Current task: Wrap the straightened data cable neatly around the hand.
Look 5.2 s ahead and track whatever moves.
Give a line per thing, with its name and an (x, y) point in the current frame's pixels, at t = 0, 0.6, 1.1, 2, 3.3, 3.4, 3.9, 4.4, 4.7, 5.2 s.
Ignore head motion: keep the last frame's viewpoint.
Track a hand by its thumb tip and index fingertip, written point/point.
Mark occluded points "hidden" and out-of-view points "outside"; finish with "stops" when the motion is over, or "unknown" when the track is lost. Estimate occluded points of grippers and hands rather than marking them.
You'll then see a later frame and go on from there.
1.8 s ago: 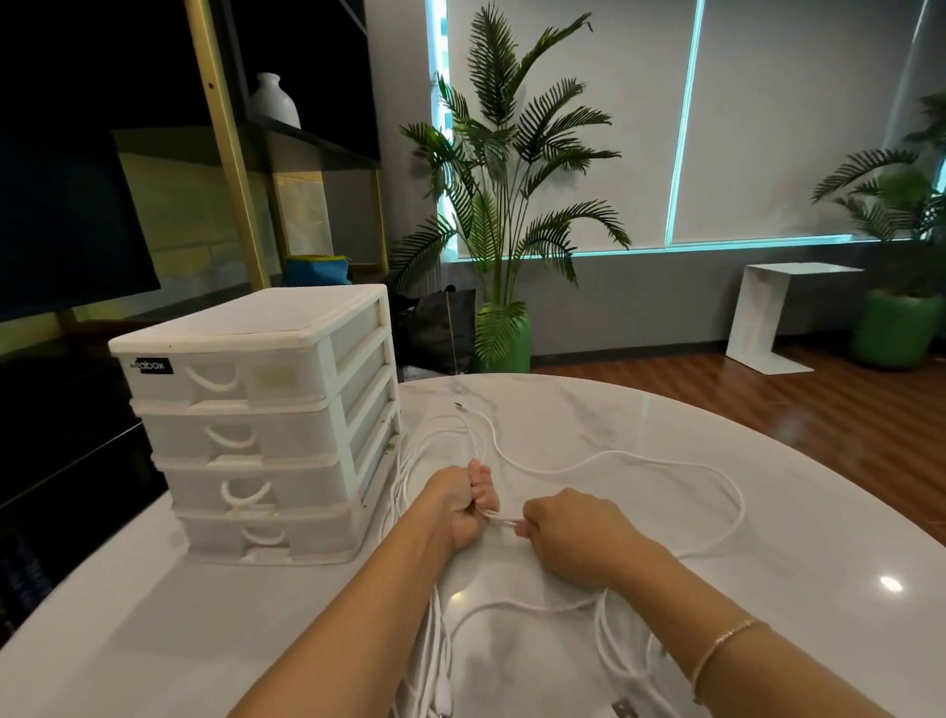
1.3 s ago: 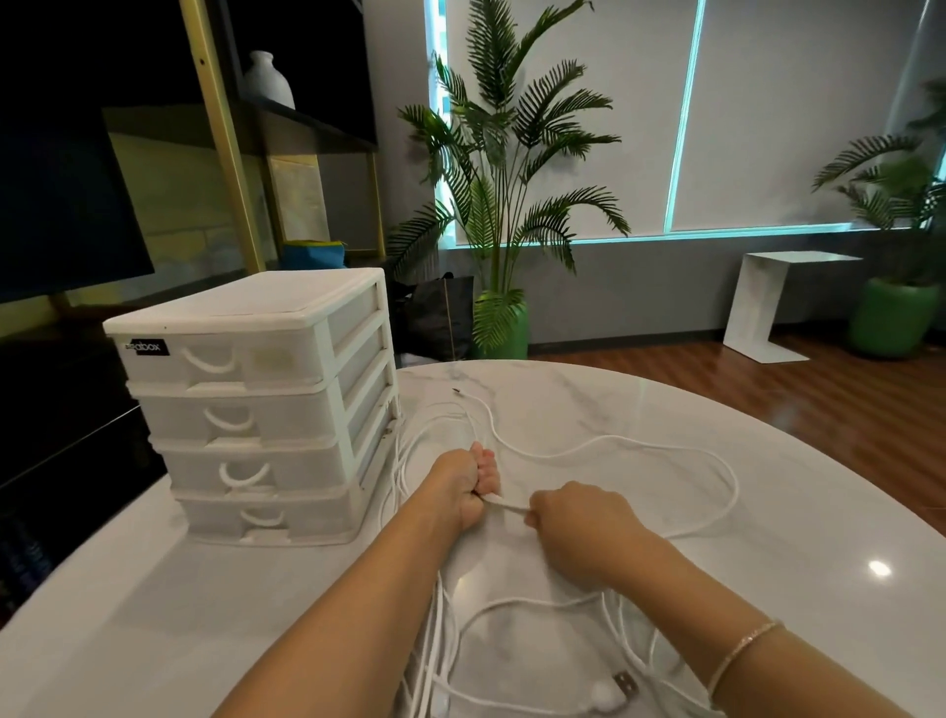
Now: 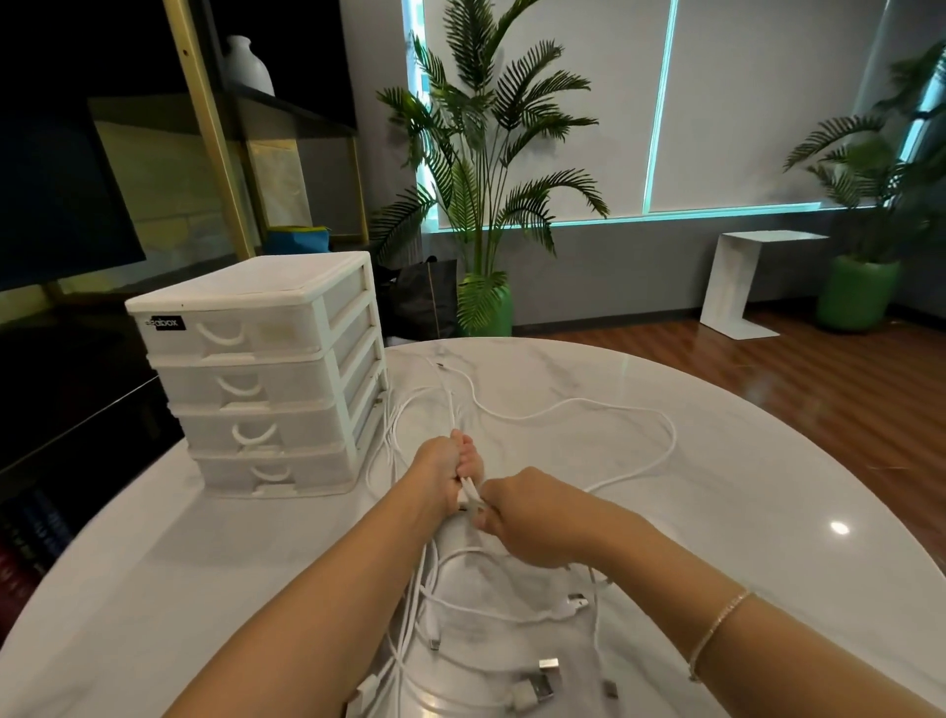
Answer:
bunch of white USB cables: (458, 496) (469, 507) (461, 503) (477, 466) (492, 513) (494, 507) (498, 509) (511, 513) (519, 533) (506, 543)
left hand: (461, 435)/(463, 442) (450, 424)/(460, 436) (444, 425)/(450, 435) (451, 391)/(465, 400) (469, 438)/(472, 446) (475, 442)/(468, 446) (475, 432)/(497, 453) (513, 437)/(507, 453) (531, 488)/(556, 489) (495, 453)/(496, 471)
right hand: (477, 512)/(493, 517) (569, 522)/(607, 540) (639, 474)/(655, 530) (490, 458)/(501, 494) (533, 549)/(583, 583) (577, 528)/(600, 539) (596, 526)/(613, 553) (607, 511)/(621, 523) (577, 537)/(567, 497) (519, 575)/(569, 609)

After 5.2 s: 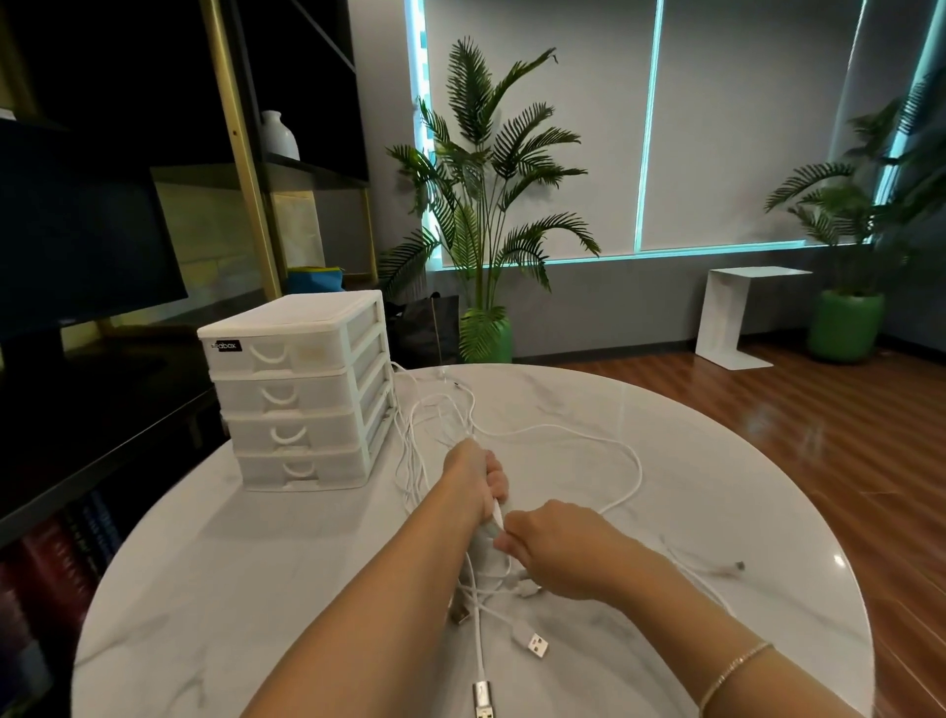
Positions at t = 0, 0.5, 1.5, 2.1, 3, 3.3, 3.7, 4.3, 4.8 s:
bunch of white USB cables: (485, 515) (480, 516) (460, 514) (468, 513) (490, 514) (525, 517) (528, 530) (519, 579) (495, 567)
single white data cable: (621, 444) (621, 444) (684, 428) (736, 438) (530, 509) (565, 524) (579, 520) (598, 502) (640, 473)
left hand: (480, 451)/(478, 462) (478, 460)/(478, 458) (442, 442)/(450, 452) (451, 441)/(463, 451) (491, 446)/(489, 453) (508, 448)/(517, 463) (555, 445)/(512, 470) (571, 464)/(540, 520) (493, 452)/(472, 498)
right hand: (492, 531)/(528, 554) (519, 551)/(523, 552) (712, 415)/(727, 431) (743, 409)/(735, 432) (502, 507)/(527, 531) (566, 525)/(583, 556) (588, 513)/(610, 542) (617, 494)/(620, 527) (726, 468)/(738, 497)

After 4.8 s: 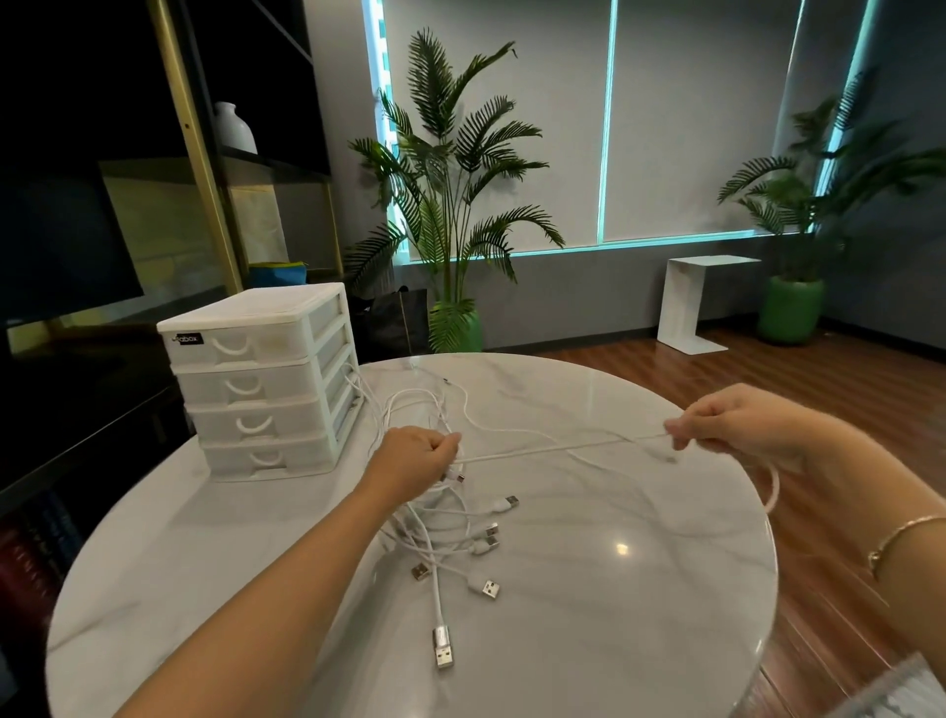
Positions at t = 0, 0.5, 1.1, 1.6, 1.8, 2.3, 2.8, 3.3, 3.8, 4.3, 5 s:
bunch of white USB cables: (436, 503) (468, 501) stops
single white data cable: (591, 444) (641, 406) (610, 380) (577, 362) (572, 366) (566, 362) (577, 316) (607, 288) (590, 298) (566, 312) (555, 345)
left hand: (455, 429)/(434, 471) (529, 477)/(511, 485) (580, 369)/(577, 396) (484, 354)/(473, 402) (472, 354)/(463, 403) (460, 369)/(460, 414) (571, 305)/(554, 325) (629, 264)/(603, 269) (536, 274)/(528, 314) (430, 295)/(436, 329) (390, 326)/(394, 356)
right hand: (658, 432)/(669, 456) (646, 392)/(649, 400) (633, 371)/(634, 382) (647, 319)/(663, 367) (647, 340)/(647, 364) (659, 306)/(665, 347) (610, 307)/(610, 314) (623, 264)/(627, 274) (647, 291)/(637, 300) (713, 301)/(706, 307) (735, 316)/(733, 362)

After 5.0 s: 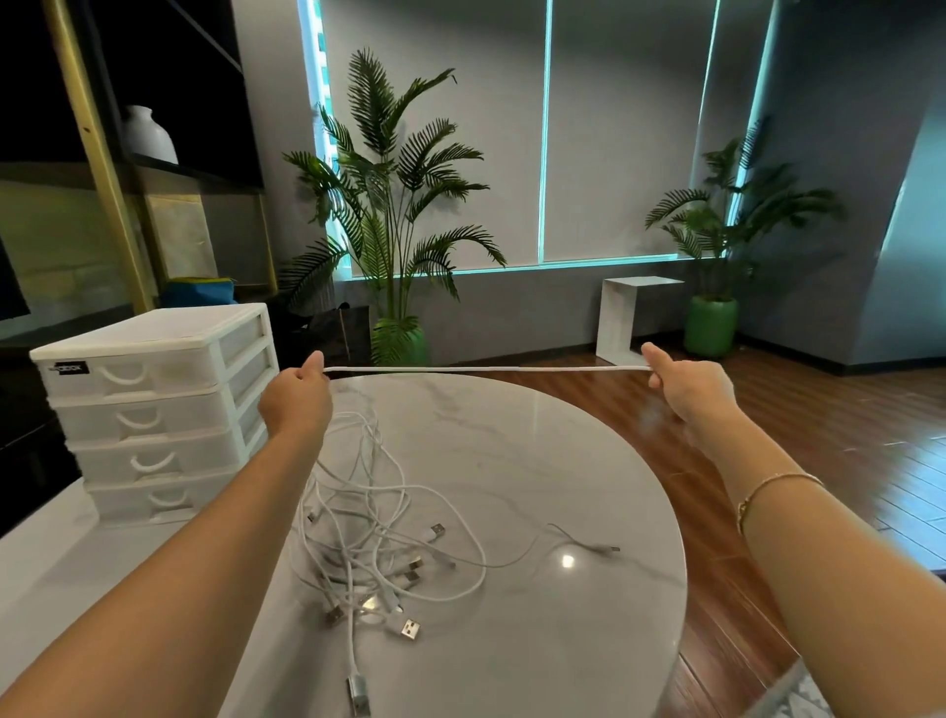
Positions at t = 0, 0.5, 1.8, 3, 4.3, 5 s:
bunch of white USB cables: (370, 533) (370, 533) (370, 533) (318, 536) (332, 529) (322, 530)
single white data cable: (480, 369) (486, 378) (466, 420) (429, 431) (450, 426) (450, 426)
left hand: (309, 350)/(316, 381) (338, 364)/(363, 381) (397, 420)/(381, 446) (294, 508)/(280, 522) (359, 501)/(309, 492) (299, 524)/(292, 536)
right hand: (644, 340)/(645, 383) (617, 362)/(602, 363) (585, 435)/(599, 426) (438, 472)/(449, 495) (405, 510)/(390, 506) (380, 527)/(380, 521)

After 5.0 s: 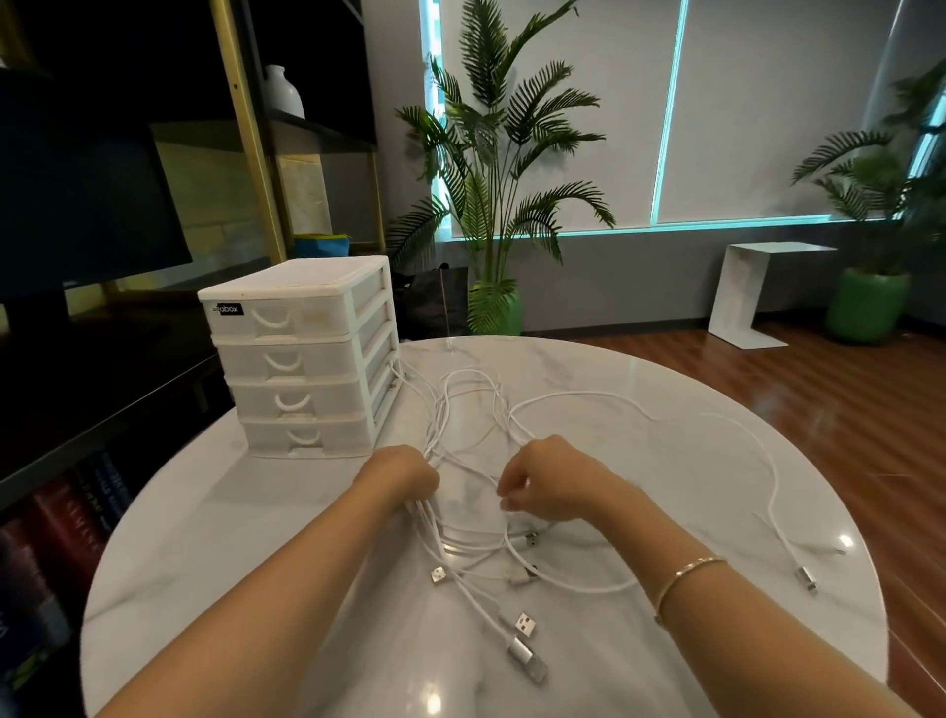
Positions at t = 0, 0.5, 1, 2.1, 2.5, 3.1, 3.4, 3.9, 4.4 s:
bunch of white USB cables: (440, 489) (440, 505) (385, 513) (383, 575) (371, 554) (400, 461) (419, 469) (401, 464) (392, 475)
left hand: (417, 478)/(411, 489) (426, 515)/(427, 529) (373, 507)/(385, 515) (400, 519)/(409, 533) (411, 494)/(419, 515) (379, 454)/(375, 473) (401, 456)/(407, 450) (382, 430)/(408, 438) (370, 432)/(393, 423)
right hand: (501, 495)/(499, 488) (536, 534)/(547, 537) (545, 524)/(570, 515) (359, 585)/(340, 577) (347, 420)/(355, 469) (399, 477)/(424, 493) (397, 491)/(403, 511) (388, 460)/(377, 461) (395, 478)/(399, 512)

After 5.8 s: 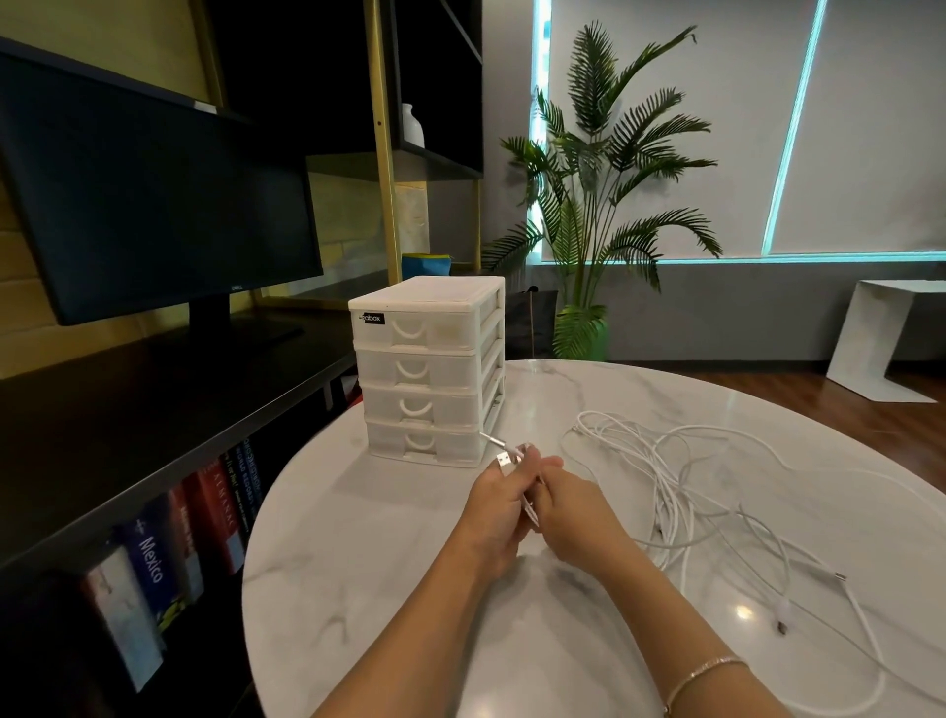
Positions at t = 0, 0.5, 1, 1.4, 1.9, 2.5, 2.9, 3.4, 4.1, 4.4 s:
bunch of white USB cables: (529, 500) (520, 499) (519, 497) (510, 495) (485, 506) (479, 523) (488, 538) (494, 504) (548, 516) (594, 471)
left hand: (539, 449)/(552, 454) (506, 436)/(528, 445) (508, 449)/(532, 457) (482, 437)/(516, 455) (450, 434)/(474, 448) (405, 428)/(430, 454) (378, 446)/(406, 468) (357, 420)/(396, 427) (367, 435)/(386, 466) (357, 438)/(380, 468)
right hand: (531, 472)/(521, 481) (515, 464)/(513, 504) (518, 464)/(509, 470) (512, 472)/(501, 496) (485, 495)/(478, 487) (483, 530)/(492, 555) (499, 546)/(509, 571) (514, 507)/(515, 539) (561, 539)/(578, 527) (688, 436)/(682, 436)

